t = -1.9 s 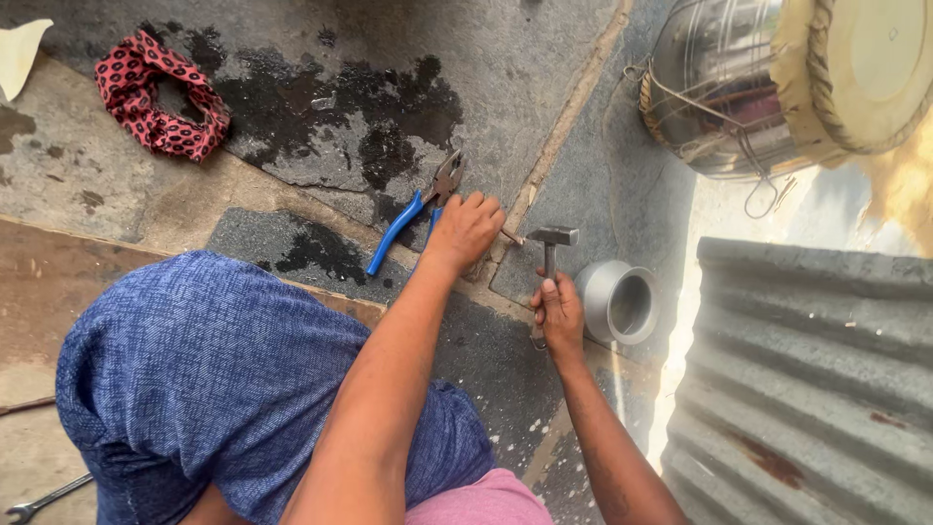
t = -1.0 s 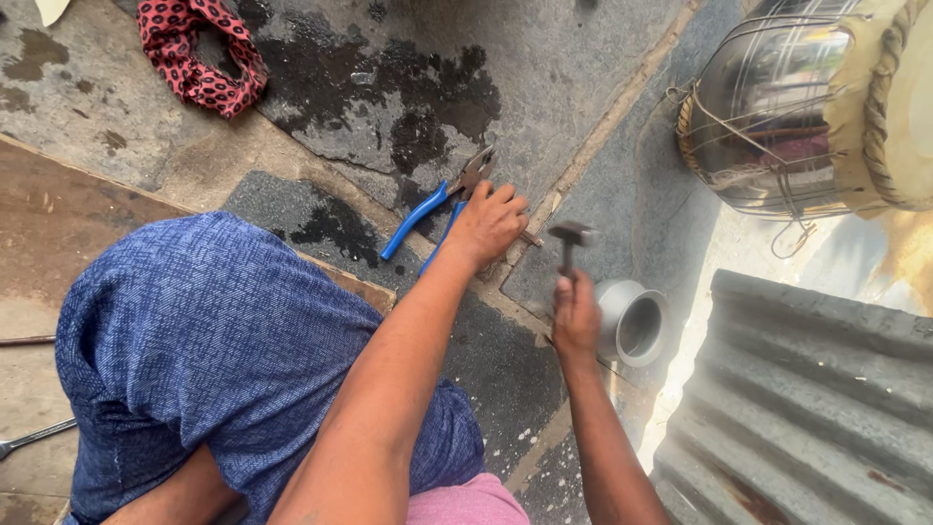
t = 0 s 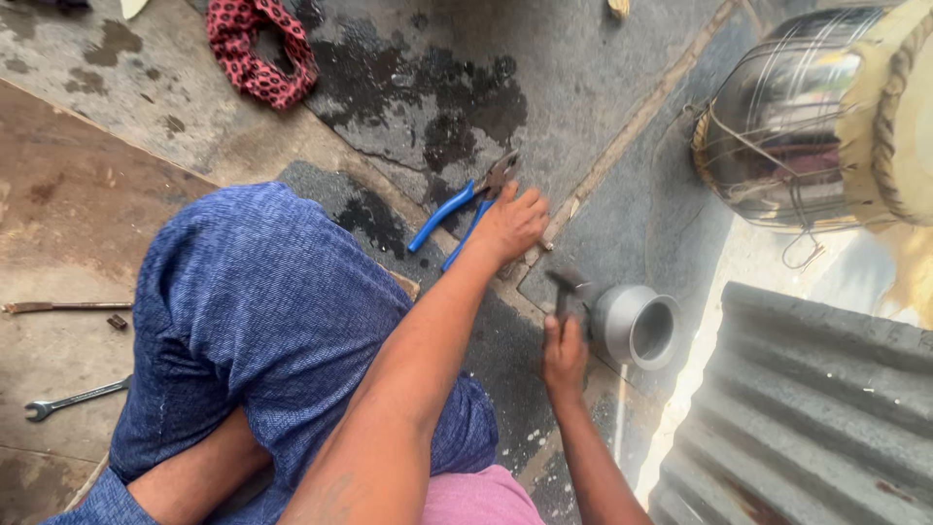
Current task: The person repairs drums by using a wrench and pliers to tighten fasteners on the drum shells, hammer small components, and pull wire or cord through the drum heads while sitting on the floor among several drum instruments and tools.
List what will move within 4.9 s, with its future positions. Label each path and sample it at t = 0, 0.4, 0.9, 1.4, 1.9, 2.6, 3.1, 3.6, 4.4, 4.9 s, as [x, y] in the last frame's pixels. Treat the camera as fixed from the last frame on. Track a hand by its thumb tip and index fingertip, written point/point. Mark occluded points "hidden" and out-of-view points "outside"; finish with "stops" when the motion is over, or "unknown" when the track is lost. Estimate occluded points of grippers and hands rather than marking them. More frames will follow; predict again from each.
small steel hammer: [563, 298] [467, 369] hidden hidden hidden hidden [457, 301] [448, 190] hidden hidden
metal tension hook bolt: [544, 244] [575, 218] outside outside outside outside outside outside outside outside
left hand: [536, 224]/[534, 221] [524, 228]/[520, 217] outside unknown
right hand: [547, 314]/[554, 321] [483, 321]/[491, 303] outside outside outside outside [466, 301]/[486, 294] [454, 246]/[449, 226] unknown

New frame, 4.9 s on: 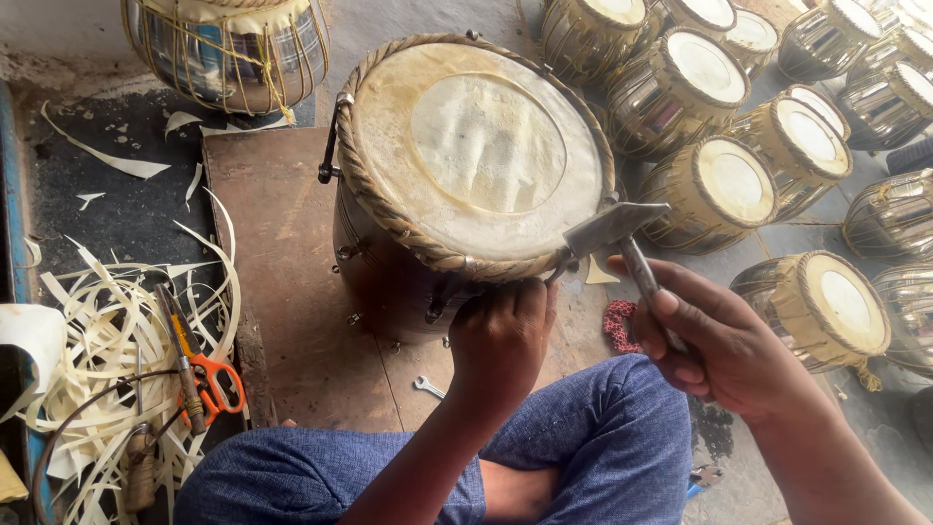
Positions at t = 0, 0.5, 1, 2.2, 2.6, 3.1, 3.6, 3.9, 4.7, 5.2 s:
small steel hammer: [634, 257] [638, 258] [669, 244] [551, 322] stops
metal tension hook bolt: [560, 268] [560, 273] [551, 275] [626, 292] [635, 284] [624, 267] [622, 263] [623, 264] [625, 265] [628, 272]
small dark nut: hidden hidden hidden hidden [590, 317] [595, 296] [605, 290] [608, 289] [629, 285] [631, 286]
left hand: [556, 287]/[534, 304] [557, 291]/[536, 302] [552, 290]/[531, 303] [596, 307]/[597, 282] [608, 276]/[631, 255] [600, 269]/[616, 249] [600, 265]/[611, 246] [599, 264]/[612, 247] [601, 265]/[615, 245] [604, 267]/[620, 244]
right hand: [673, 291]/[627, 262] [710, 326]/[704, 311] [690, 308]/[671, 254] [494, 371]/[496, 361] [555, 332]/[567, 310] [552, 318]/[574, 285] [549, 310]/[582, 271] [548, 314]/[586, 271] [569, 300]/[615, 267] [621, 281]/[639, 264]

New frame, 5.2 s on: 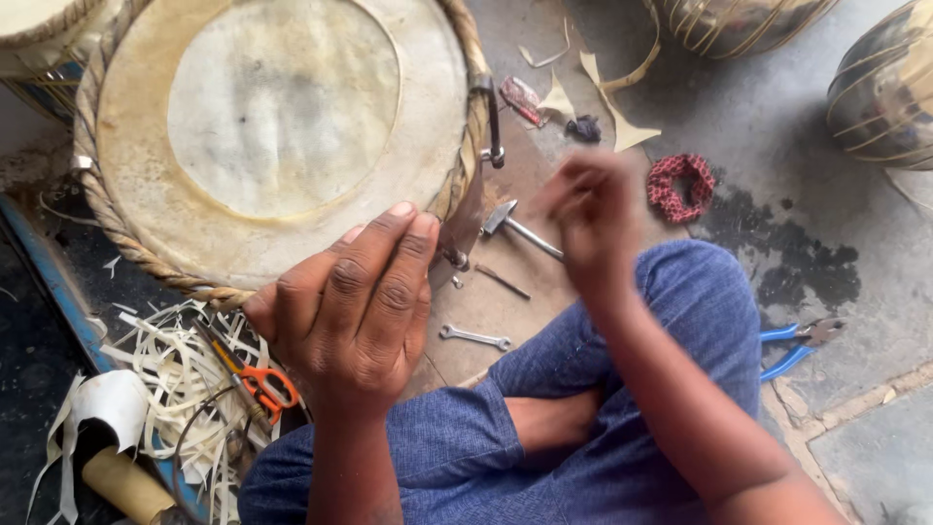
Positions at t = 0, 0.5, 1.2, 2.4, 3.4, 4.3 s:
left hand: [419, 252]/[420, 217] [417, 253]/[418, 218] [597, 203]/[614, 61] [592, 239]/[588, 89] outside outside
right hand: [532, 209]/[551, 175] [445, 292]/[478, 254] [460, 274]/[479, 252] [463, 275]/[460, 262] [508, 289]/[517, 274] [513, 301]/[512, 282]

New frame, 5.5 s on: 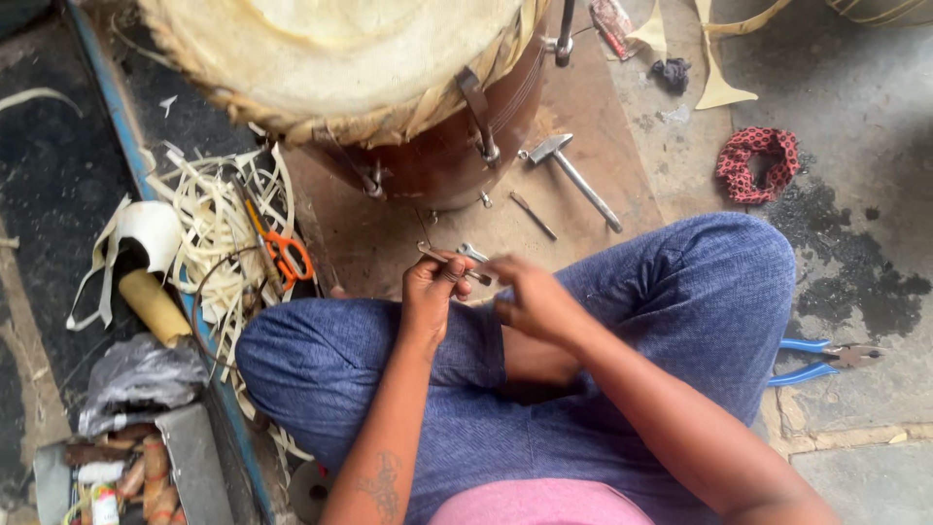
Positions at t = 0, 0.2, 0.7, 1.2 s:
left hand: [457, 261]/[463, 265] [456, 257]/[462, 260] [463, 248]/[468, 252] [478, 260]/[479, 264]
right hand: [504, 302]/[486, 265] [510, 293]/[492, 273] [515, 281]/[500, 266] [488, 290]/[490, 272]

